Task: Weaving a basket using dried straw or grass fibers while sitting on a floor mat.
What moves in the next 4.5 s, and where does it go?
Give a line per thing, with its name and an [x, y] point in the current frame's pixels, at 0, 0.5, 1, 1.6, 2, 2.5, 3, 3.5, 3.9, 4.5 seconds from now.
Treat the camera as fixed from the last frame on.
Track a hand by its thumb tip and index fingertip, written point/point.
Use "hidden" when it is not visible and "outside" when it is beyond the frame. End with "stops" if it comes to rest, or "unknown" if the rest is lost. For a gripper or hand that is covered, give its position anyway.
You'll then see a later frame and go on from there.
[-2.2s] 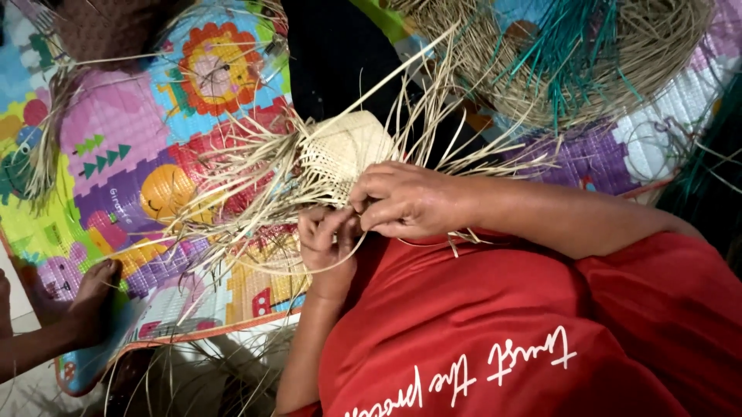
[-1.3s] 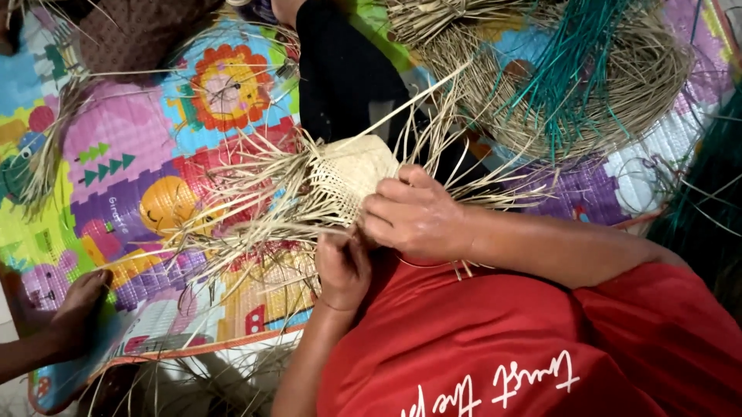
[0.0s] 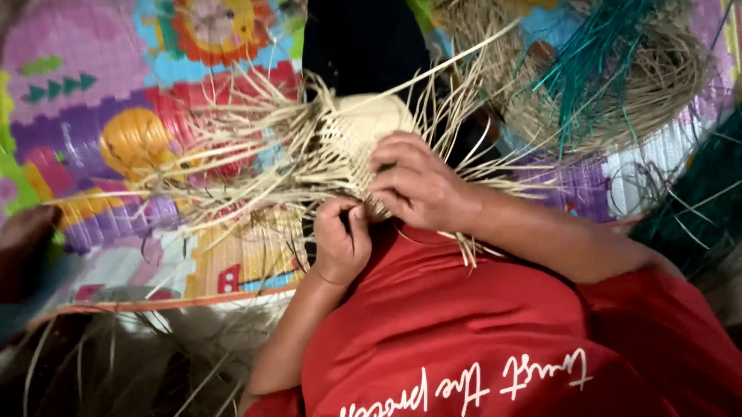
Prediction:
left hand: [359, 211]/[356, 202] [354, 210]/[349, 192] [332, 203]/[331, 197] [324, 127]/[322, 121] [341, 189]/[331, 191] [349, 205]/[349, 191] [355, 204]/[352, 197] [353, 200]/[354, 193] [353, 199]/[351, 194] [360, 205]/[358, 224]

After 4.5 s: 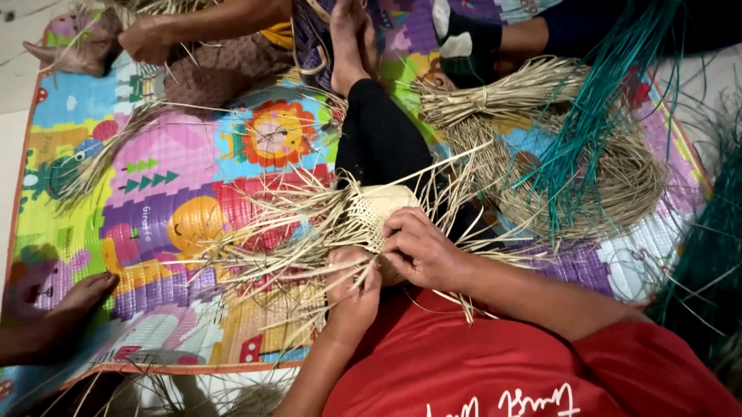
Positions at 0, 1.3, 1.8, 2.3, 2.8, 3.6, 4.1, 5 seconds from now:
partly woven straw basket: [381, 224] [380, 220] [383, 223] [385, 225] [383, 222] [390, 227] [398, 224] [386, 221]
left hand: [376, 261]/[373, 278] [379, 256]/[371, 258] [378, 255]/[372, 252] [384, 257]/[375, 251] [380, 259]/[372, 253] [391, 262]/[377, 259] [398, 262]/[387, 260] [387, 265]/[377, 263]
right hand: [384, 254]/[384, 250] [376, 247]/[385, 244] [417, 198]/[423, 197] [478, 175]/[484, 172] [530, 163]/[532, 166] [376, 388]/[352, 392] [369, 408]/[374, 394] [421, 268]/[408, 261]

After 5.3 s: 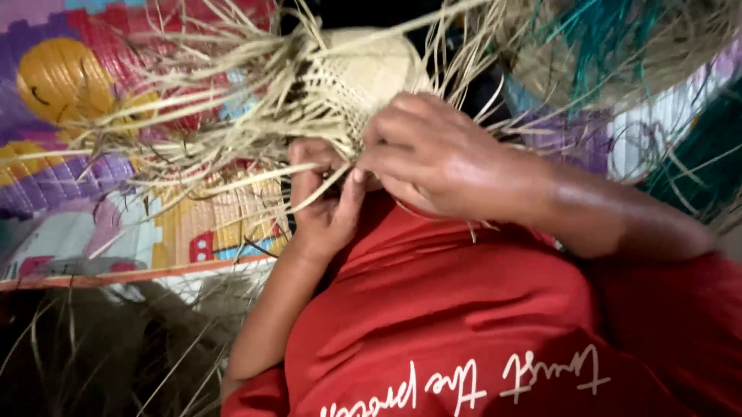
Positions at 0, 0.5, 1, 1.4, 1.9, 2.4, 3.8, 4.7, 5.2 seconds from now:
partly woven straw basket: [366, 93] [382, 88] [367, 70] [366, 81] [359, 92] [374, 88] [365, 87] stops
left hand: [358, 170]/[344, 163] [372, 161]/[370, 169] [329, 149]/[322, 142] [333, 163]/[323, 151] [328, 179]/[310, 157] [359, 165]/[340, 173] [337, 145]/[324, 128] [335, 134]/[330, 119] [337, 140]/[327, 130]
right hand: [382, 168]/[367, 166] [383, 147]/[372, 148] [374, 152]/[365, 156] [356, 177]/[347, 168] [370, 178]/[352, 162] [370, 172]/[360, 162] [344, 102]/[329, 107] [345, 95]/[338, 100] [347, 105]/[334, 96]

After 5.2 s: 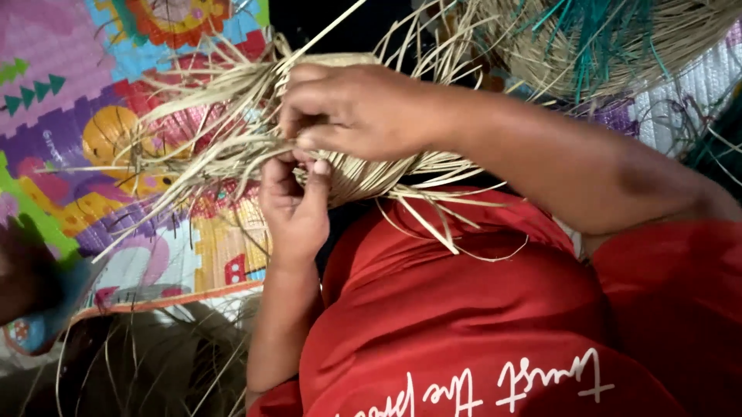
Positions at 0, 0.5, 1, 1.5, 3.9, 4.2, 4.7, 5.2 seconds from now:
partly woven straw basket: [334, 118] [330, 114] [334, 115] [336, 119] [348, 139] [344, 137] [340, 137] [341, 131]
left hand: [322, 168]/[310, 160] [324, 172]/[305, 164] [323, 170]/[322, 177] [326, 167]/[323, 167] [330, 181]/[324, 181] [333, 177]/[329, 174] [337, 183]/[344, 186] [328, 191]/[327, 186]
right hand: [309, 140]/[297, 134] [320, 163]/[315, 160] [332, 170]/[328, 176] [336, 178]/[329, 187] outside [525, 24]/[532, 2] [341, 163]/[350, 147] [347, 163]/[351, 148]

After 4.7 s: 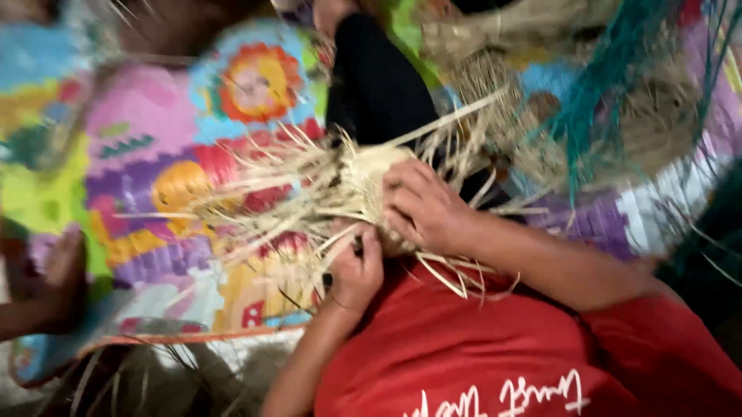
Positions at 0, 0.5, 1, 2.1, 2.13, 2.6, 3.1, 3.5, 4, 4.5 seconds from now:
partly woven straw basket: [380, 195] [382, 190] [380, 190] [385, 183] stops
left hand: [373, 230]/[377, 233] [364, 236]/[363, 233] [346, 257]/[332, 251] [377, 230]/[368, 226] [378, 226]/[368, 224] [367, 221]/[360, 222] [375, 220]/[364, 226] [376, 216]/[367, 215] stops
right hand: [381, 213]/[388, 202] [388, 212]/[389, 203] [385, 210]/[389, 203] [384, 228]/[365, 223] [383, 228]/[364, 224] [381, 220]/[366, 216] [379, 220]/[369, 216] [366, 216]/[364, 207] [356, 205]/[362, 205] [359, 206]/[365, 209]

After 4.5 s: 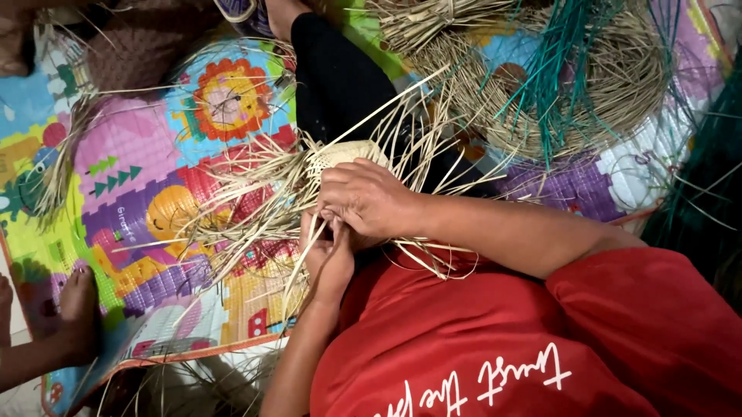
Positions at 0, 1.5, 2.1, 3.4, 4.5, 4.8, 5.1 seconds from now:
left hand: [340, 217]/[336, 211] [334, 222]/[333, 224] [345, 222]/[340, 222] [353, 233]/[353, 227] [348, 225]/[338, 222] [343, 232]/[331, 226] [329, 228]/[322, 229]
right hand: [324, 207]/[331, 209] [354, 224]/[339, 231] [353, 228]/[338, 232] [350, 228]/[339, 229] [485, 97]/[485, 108] [510, 73]/[526, 66] [341, 213]/[344, 203]

